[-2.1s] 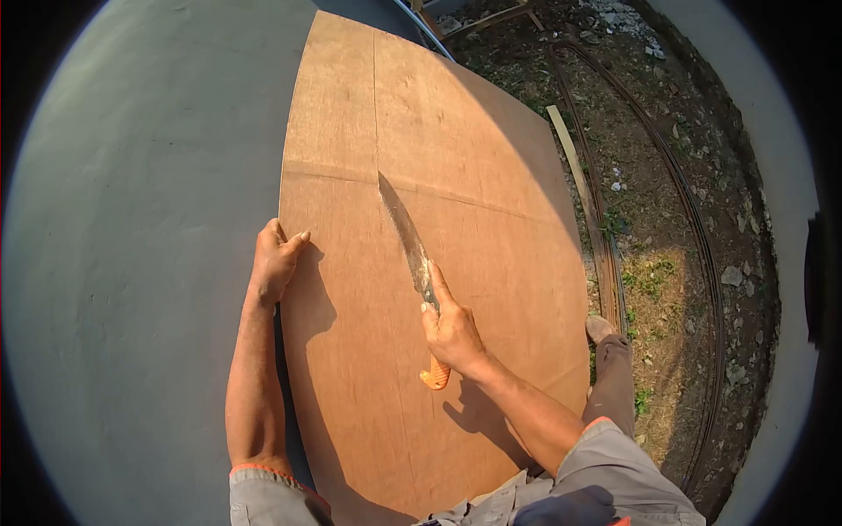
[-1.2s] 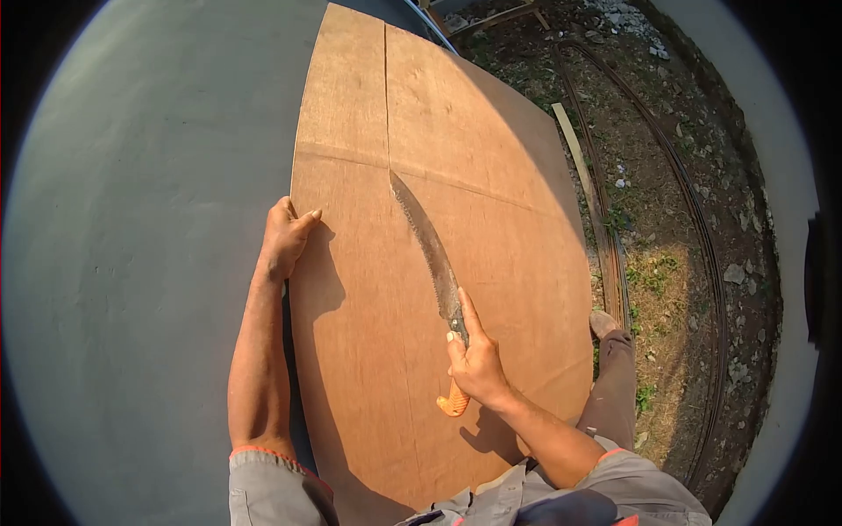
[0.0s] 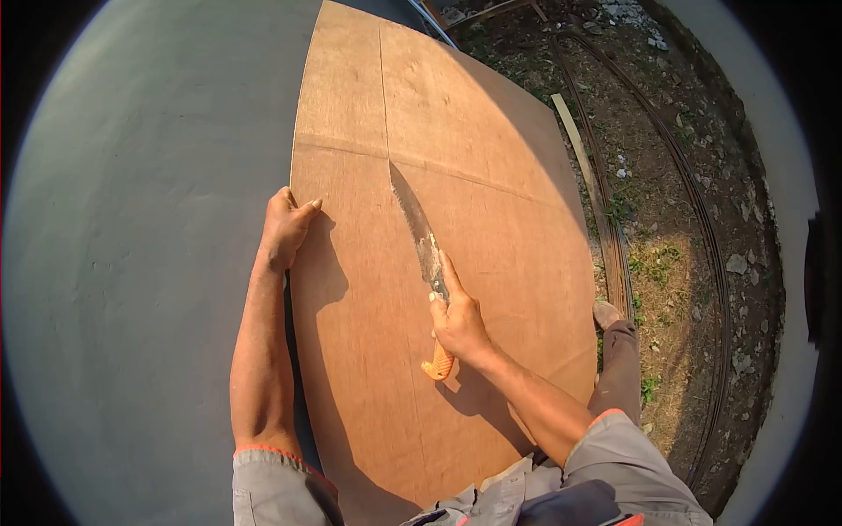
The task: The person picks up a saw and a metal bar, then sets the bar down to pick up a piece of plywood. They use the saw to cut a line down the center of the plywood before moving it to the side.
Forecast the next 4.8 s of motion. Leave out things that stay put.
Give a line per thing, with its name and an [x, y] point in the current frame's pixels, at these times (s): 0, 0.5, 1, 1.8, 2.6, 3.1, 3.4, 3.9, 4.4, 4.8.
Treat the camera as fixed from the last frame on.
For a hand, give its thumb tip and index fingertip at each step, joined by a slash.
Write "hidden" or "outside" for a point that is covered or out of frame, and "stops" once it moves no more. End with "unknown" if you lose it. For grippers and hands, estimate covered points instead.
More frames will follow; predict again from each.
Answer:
curved hand saw with orange handle: [432, 271] [456, 295] [434, 279] [442, 299] [443, 266] [452, 263] [472, 317] [452, 294] [435, 268] [437, 288]
large plywood sheet: [439, 260] [438, 258] [439, 260] [441, 269] [433, 268] [442, 296] stops
left hand: [320, 204]/[314, 199] [318, 199]/[312, 196] [318, 199]/[311, 195] [319, 199]/[313, 195] [321, 198]/[310, 196] [332, 262]/[319, 246] stops
right hand: [434, 289]/[442, 245] [455, 317]/[465, 269] [439, 303]/[449, 257] [439, 317]/[450, 270] [448, 286]/[453, 244] [449, 272]/[449, 231] [473, 337]/[481, 288] [455, 309]/[460, 260] [440, 294]/[444, 247] [440, 312]/[448, 266]

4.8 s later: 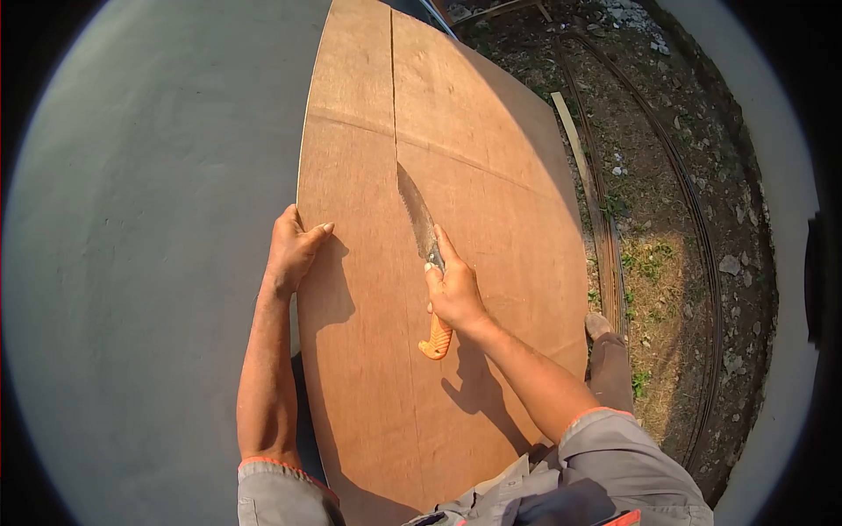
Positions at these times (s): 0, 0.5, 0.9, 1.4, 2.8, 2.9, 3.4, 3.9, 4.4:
curved hand saw with orange handle: [430, 255] [421, 243] [424, 250] [433, 277] [459, 325] [428, 277] [421, 267] [486, 346] [506, 329]
right hand: [432, 278]/[442, 235] [425, 267]/[434, 225] [432, 275]/[440, 233] [436, 300]/[447, 256] [455, 346]/[469, 299] [435, 302]/[446, 256] [423, 295]/[435, 252] [494, 389]/[506, 338] [515, 373]/[523, 326]

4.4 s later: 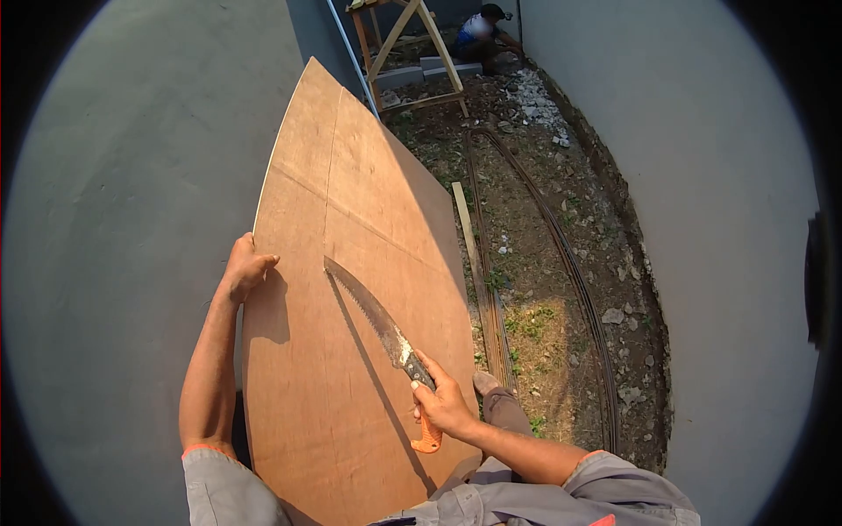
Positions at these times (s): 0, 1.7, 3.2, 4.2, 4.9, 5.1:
curved hand saw with orange handle: [403, 352] [397, 340] [380, 364] [349, 323] [372, 366] [350, 327]
large plywood sheet: [358, 309] [327, 443] [364, 355] stops
left hand: [275, 256]/[268, 245] [274, 356]/[261, 343] [277, 333]/[269, 316] stops
right hand: [413, 385]/[416, 351] [418, 366]/[414, 359] [381, 386]/[387, 352] [352, 338]/[360, 309] [373, 386]/[380, 350] [353, 353]/[360, 321]

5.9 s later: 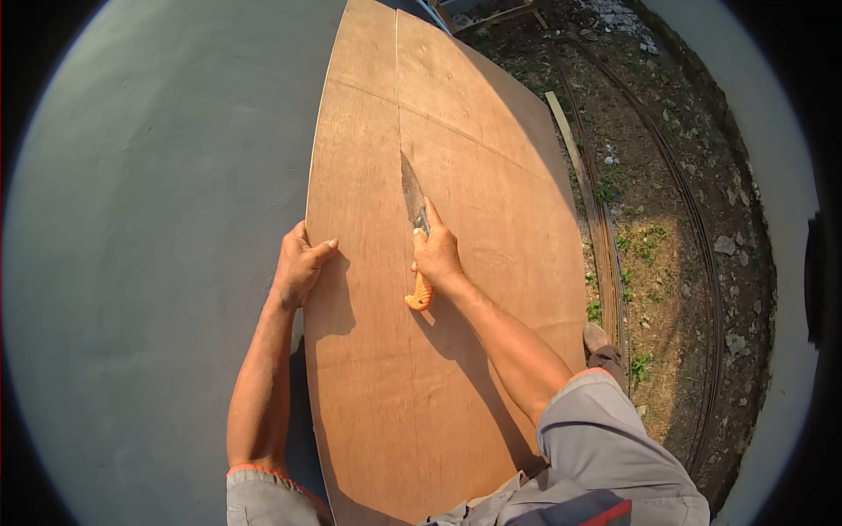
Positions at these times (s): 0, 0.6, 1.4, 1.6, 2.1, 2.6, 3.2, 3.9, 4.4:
curved hand saw with orange handle: [420, 224] [455, 296] [455, 298] [418, 236] [431, 267] [453, 303] [438, 285] [597, 384] [707, 431]
large plywood sheet: [443, 263] [437, 271] [437, 271] [443, 266] [441, 270] [439, 275] [444, 277] [449, 298] [446, 324]
left hand: [333, 238]/[328, 224] [334, 238]/[329, 224] [334, 240]/[328, 226] [336, 235]/[330, 220] [333, 236]/[327, 223] [334, 240]/[330, 226] [335, 237]/[330, 223] [339, 232]/[332, 221] [335, 283]/[317, 263]
right hand: [426, 247]/[433, 210] [453, 320]/[465, 278] [451, 326]/[460, 281] [425, 259]/[435, 223] [437, 293]/[446, 254] [453, 328]/[464, 285] [440, 310]/[451, 269] [601, 440]/[628, 389] [702, 451]/[708, 441]

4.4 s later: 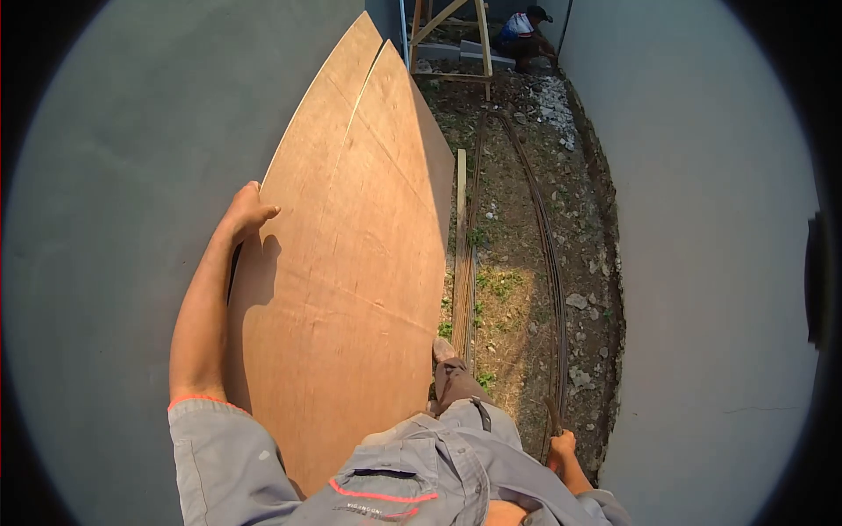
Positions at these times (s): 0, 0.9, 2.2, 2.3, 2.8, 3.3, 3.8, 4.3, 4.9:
curved hand saw with orange handle: [555, 423] [548, 445] [616, 411] [621, 401] [619, 399] [600, 404] [564, 414] [548, 438] [453, 311]
large plywood sheet: [345, 270] [346, 340] [365, 400] [375, 402] [380, 415] [377, 396] [360, 405] [359, 400] [341, 337]
left hand: [275, 210]/[262, 192] [257, 230]/[248, 216] [220, 368]/[198, 345] [220, 370]/[198, 345] [231, 382]/[197, 342] [229, 371]/[211, 351] [238, 366]/[220, 346] [244, 356]/[221, 335] [262, 310]/[230, 295]
right hand: [553, 439]/[557, 433] [547, 463]/[555, 462] [622, 420]/[625, 422] [627, 412]/[630, 414] [626, 408]/[628, 410] [605, 414]/[607, 413] [573, 424]/[576, 423] [551, 448]/[553, 443] [461, 351]/[466, 324]

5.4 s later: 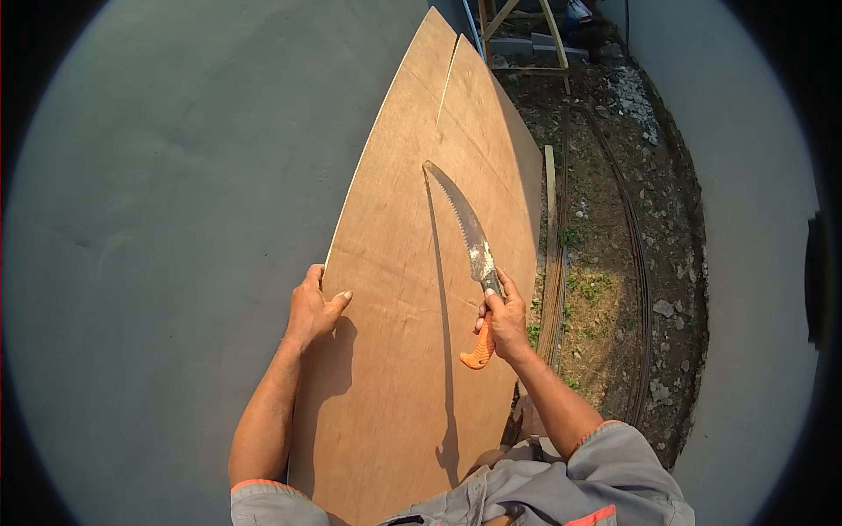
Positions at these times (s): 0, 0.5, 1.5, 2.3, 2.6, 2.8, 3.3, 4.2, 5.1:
curved hand saw with orange handle: [482, 260] [478, 271] [450, 277] [449, 284] [441, 261] [444, 261] [436, 233] [431, 245] [433, 289]
large plywood sheet: [421, 300] [430, 291] hidden [432, 287] [434, 287] [432, 287] [436, 284] [437, 290] [435, 294]
left hand: [347, 292]/[329, 275] [353, 268]/[344, 253] unknown
right hand: [488, 291]/[492, 269] [479, 300]/[490, 270] [444, 297]/[459, 269] [446, 301]/[462, 270] [441, 281]/[455, 252] [445, 278]/[458, 249] [437, 251]/[450, 226] [429, 266]/[444, 240] [432, 303]/[449, 273]

